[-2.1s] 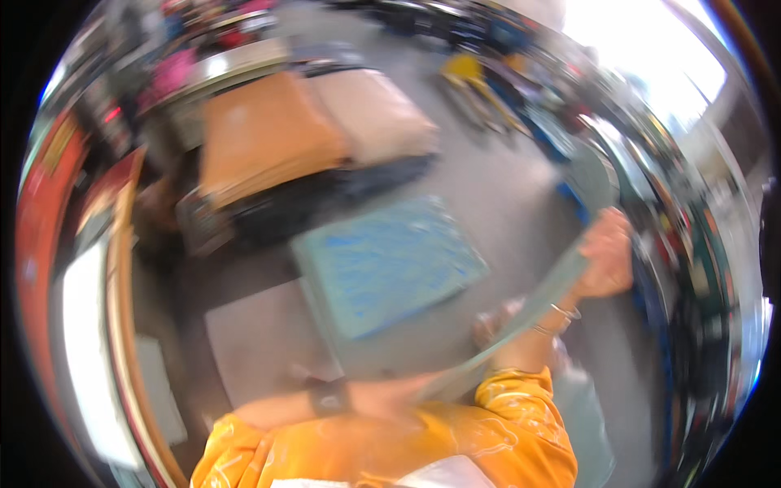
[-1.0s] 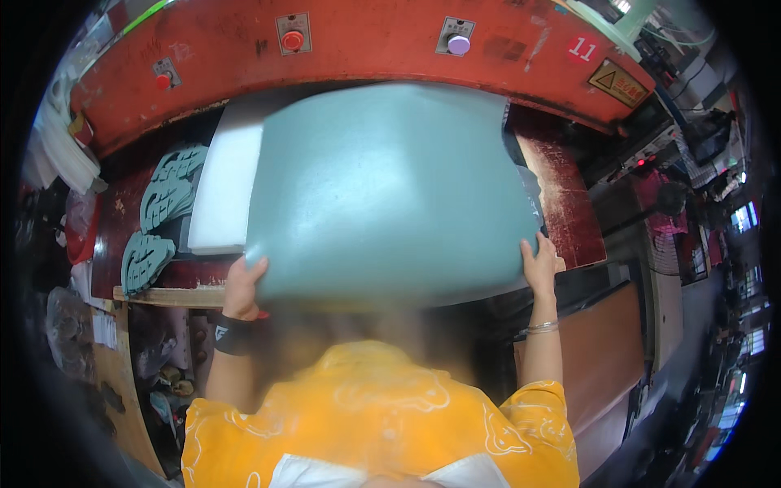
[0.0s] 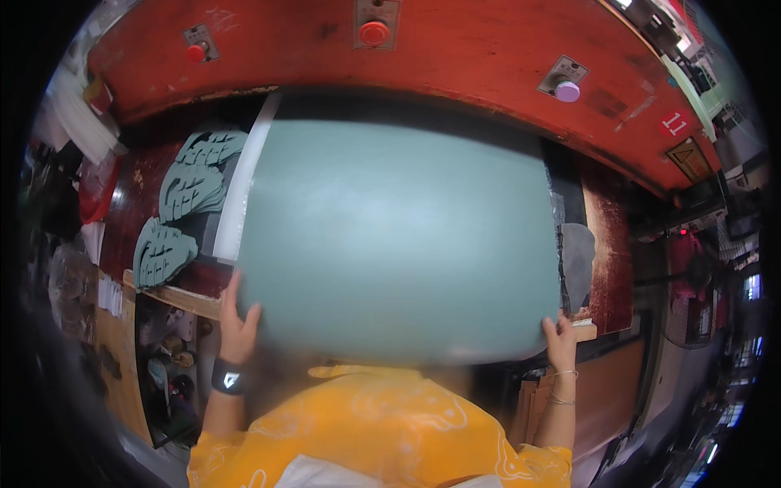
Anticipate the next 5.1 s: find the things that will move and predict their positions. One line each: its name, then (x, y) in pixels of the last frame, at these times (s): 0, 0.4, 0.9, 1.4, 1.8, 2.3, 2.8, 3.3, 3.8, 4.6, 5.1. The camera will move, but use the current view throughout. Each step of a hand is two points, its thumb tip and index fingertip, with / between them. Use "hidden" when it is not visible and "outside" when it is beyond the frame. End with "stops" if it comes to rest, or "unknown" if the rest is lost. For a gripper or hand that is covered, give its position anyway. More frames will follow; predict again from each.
large green rubber sheet: (400, 232) (397, 198) (436, 192) (460, 187) stops
gray metal cutting die: (577, 262) (577, 262) (594, 244) (592, 240) (514, 192) (409, 153) (386, 159) (398, 176) stops
dark red sliding press table with wooden edge: (405, 295) (405, 295) (405, 295) (405, 295) (405, 295) (405, 295) (405, 295) (405, 295) (444, 269) (449, 269) (431, 277)
left hand: (250, 308)/(236, 276) (261, 170)/(248, 148) (250, 180)/(247, 166) (250, 176)/(247, 163) (283, 192)/(281, 171) (311, 215)/(308, 186) (318, 217)/(315, 188) (326, 224)/(325, 195) (376, 288)/(375, 284) (380, 280)/(369, 282) (390, 287)/(375, 284)
right hand: (547, 321)/(546, 327) (544, 212)/(556, 208) (569, 229)/(583, 217) (573, 261)/(591, 237) (506, 232)/(522, 194) (389, 198)/(395, 152) (351, 198)/(352, 162) (422, 172)/(441, 133) (685, 176)/(697, 194) (462, 313)/(465, 291) (454, 284)/(455, 257)

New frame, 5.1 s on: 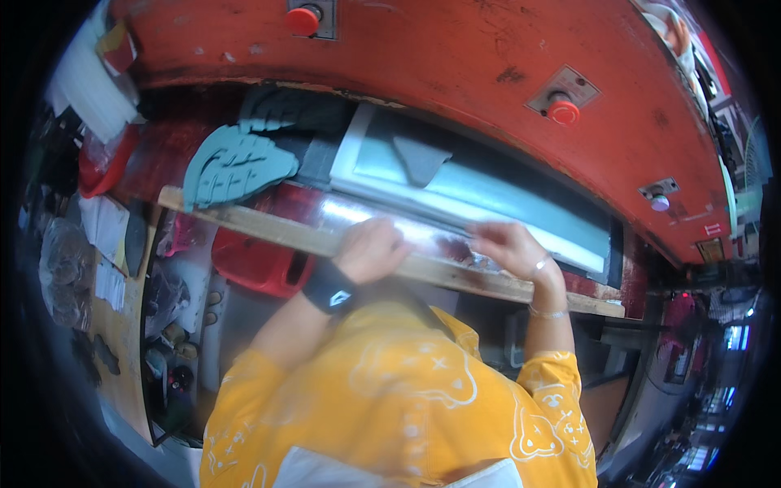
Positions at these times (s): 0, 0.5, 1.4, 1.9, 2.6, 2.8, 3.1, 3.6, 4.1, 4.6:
gray metal cutting die: (421, 159) (416, 135) (483, 151) (475, 189) (475, 189) (475, 189) (475, 189) (485, 262) (523, 265) (505, 284)
dark red sliding press table with wooden edge: (445, 246) (450, 238) (450, 238) (457, 252) (465, 251) (465, 257) (453, 304) (442, 369) (442, 369) (450, 371)
left hand: (410, 247)/(395, 245) (409, 151)/(372, 109) (411, 177)/(402, 140) (441, 271)/(446, 262) (440, 261)/(432, 263) (438, 264)/(429, 266) (431, 313)/(427, 312) (430, 327)/(416, 270) (430, 317)/(428, 275) (439, 387)/(448, 378)
right hand: (471, 250)/(471, 229) (399, 169)/(418, 123) (470, 186)/(484, 153) (670, 192)/(677, 202) (479, 290)/(482, 268) (479, 295)/(482, 272) (484, 260)/(504, 223) (476, 320)/(497, 266) (502, 310)/(517, 282) (641, 299)/(663, 299)

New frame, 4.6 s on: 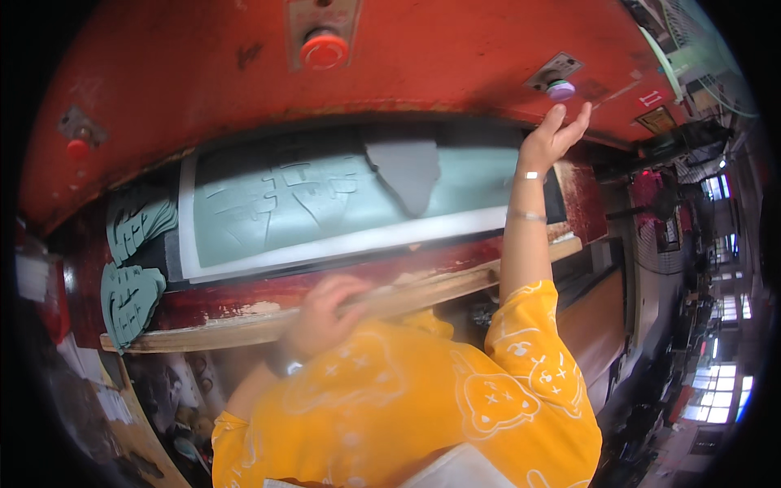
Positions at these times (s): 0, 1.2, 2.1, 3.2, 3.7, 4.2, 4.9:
gray metal cutting die: (405, 168) (405, 168) (448, 149) (467, 160) (437, 177) stops
dark red sliding press table with wooden edge: (360, 274) (371, 273) (385, 259) (385, 259) (406, 272) (440, 265) (453, 325)
left hand: (359, 302)/(364, 285) (359, 285)/(342, 296) (387, 227)/(365, 167) (397, 232)/(402, 194) (363, 293)/(369, 283) (358, 283)/(351, 281) (379, 341)/(373, 330)
right hand: (552, 102)/(584, 101) (433, 289)/(434, 272) (459, 169)/(457, 129) (480, 157)/(494, 129) (548, 89)/(592, 95) (451, 272)/(451, 258) (489, 279)/(481, 258)

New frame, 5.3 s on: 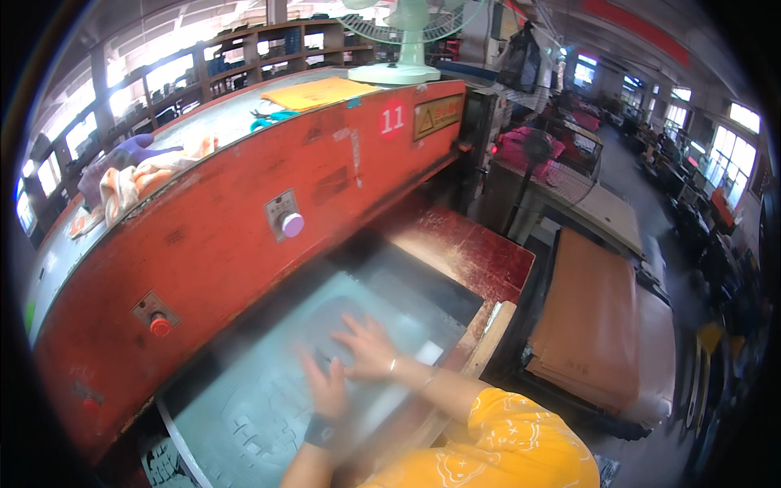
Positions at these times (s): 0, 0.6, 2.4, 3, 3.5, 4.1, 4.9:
gray metal cutting die: (332, 332) (409, 280) (436, 295) stops
bunch of green cut-out pieces: hidden hidden (367, 358) (228, 316) (371, 420) (322, 391) (238, 406)
left hand: (338, 361)/(301, 341) (243, 486)/(214, 478) (342, 345)/(360, 331) (217, 300)/(224, 283) (366, 416)/(363, 391) (312, 377)/(327, 369) (256, 420)/(258, 388)
right hand: (345, 369)/(333, 332) (426, 312)/(416, 281) (394, 352)/(400, 343) (394, 359)/(389, 356) (394, 358)/(392, 346) (338, 404)/(348, 393) (374, 393)/(384, 393)

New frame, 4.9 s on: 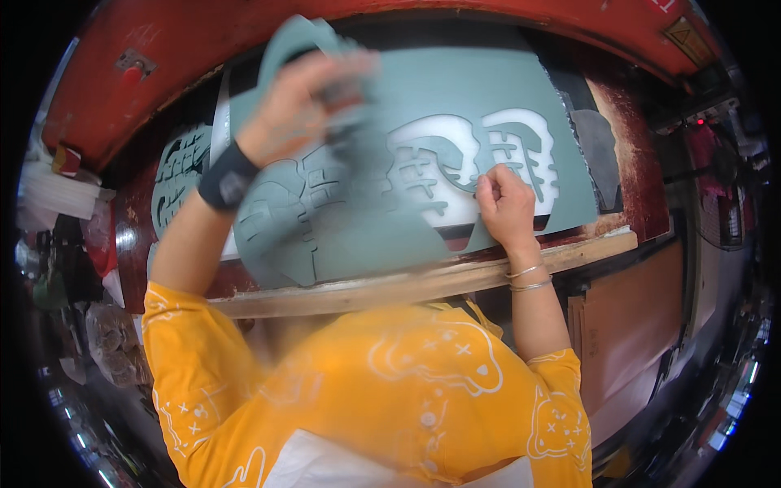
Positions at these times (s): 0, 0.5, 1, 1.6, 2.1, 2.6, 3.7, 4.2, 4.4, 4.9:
large green rubber sheet: (409, 152) (409, 152) (409, 152) (409, 152) (409, 152) (409, 152) (409, 152) (409, 152) (409, 152) (390, 133)
bunch of green cut-out pieces: (327, 85) (343, 162) (341, 172) (347, 167) (340, 146) (200, 83) (229, 185) (256, 192) (231, 167) (129, 145)
left hand: (337, 112)/(369, 78) (339, 154)/(370, 152) (337, 151)/(373, 149) (350, 149)/(369, 154) (323, 104)/(355, 118) (219, 86)/(236, 65) (221, 165)/(250, 146) (285, 229)/(277, 161) (235, 151)/(250, 128) (101, 118)/(111, 121)
right hand: (480, 180)/(490, 188) (466, 177)/(481, 172) (352, 178)/(386, 165) (375, 160)/(385, 160) (379, 172)/(395, 186) (404, 203)/(418, 216) (270, 193)/(291, 191) (291, 192)/(301, 192) (286, 205)/(303, 209) (306, 239)/(310, 225)

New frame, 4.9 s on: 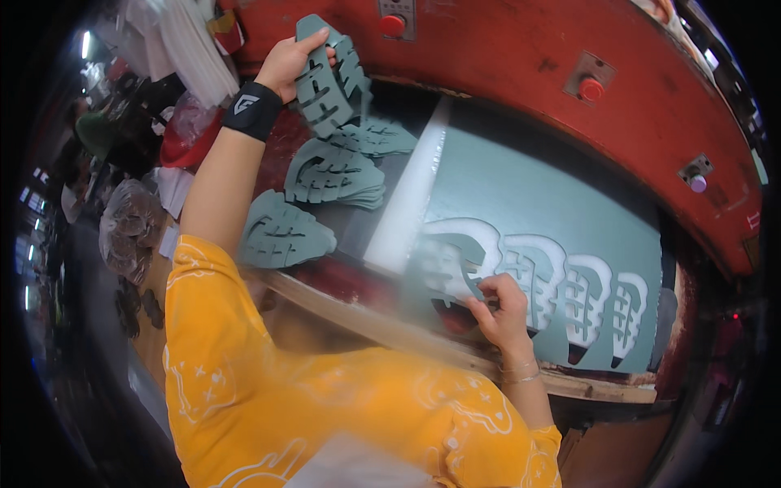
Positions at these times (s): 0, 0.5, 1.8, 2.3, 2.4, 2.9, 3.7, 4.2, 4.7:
large green rubber sheet: (537, 238) (546, 240) (525, 279) (533, 273) stops
gray metal cutting die: (665, 323) (665, 323) (665, 323) (659, 308) (664, 301) (552, 222) (463, 188) (453, 189) (454, 211)
dark red sliding press table with wooden edge: (451, 323) (451, 323) (451, 323) (451, 323) (451, 323) (451, 323) (451, 323) (451, 323) (464, 347)
bunch of green cut-out pieces: (330, 83) (358, 128) stops
left hand: (325, 30)/(329, 43) (412, 131)/(394, 122) (363, 247)/(360, 224) (360, 247)/(368, 225) (364, 245)/(369, 225) (387, 248)/(402, 228) (409, 274)/(411, 254) (410, 279)/(410, 258) (397, 336)/(405, 325)
right hand: (469, 298)/(481, 290) (486, 314)/(494, 306) (630, 363)/(640, 351) (642, 321)/(659, 304) (648, 311)/(662, 297) (521, 254)/(544, 222) (453, 246)/(464, 206) (440, 247)/(448, 207) (534, 288)/(553, 262)

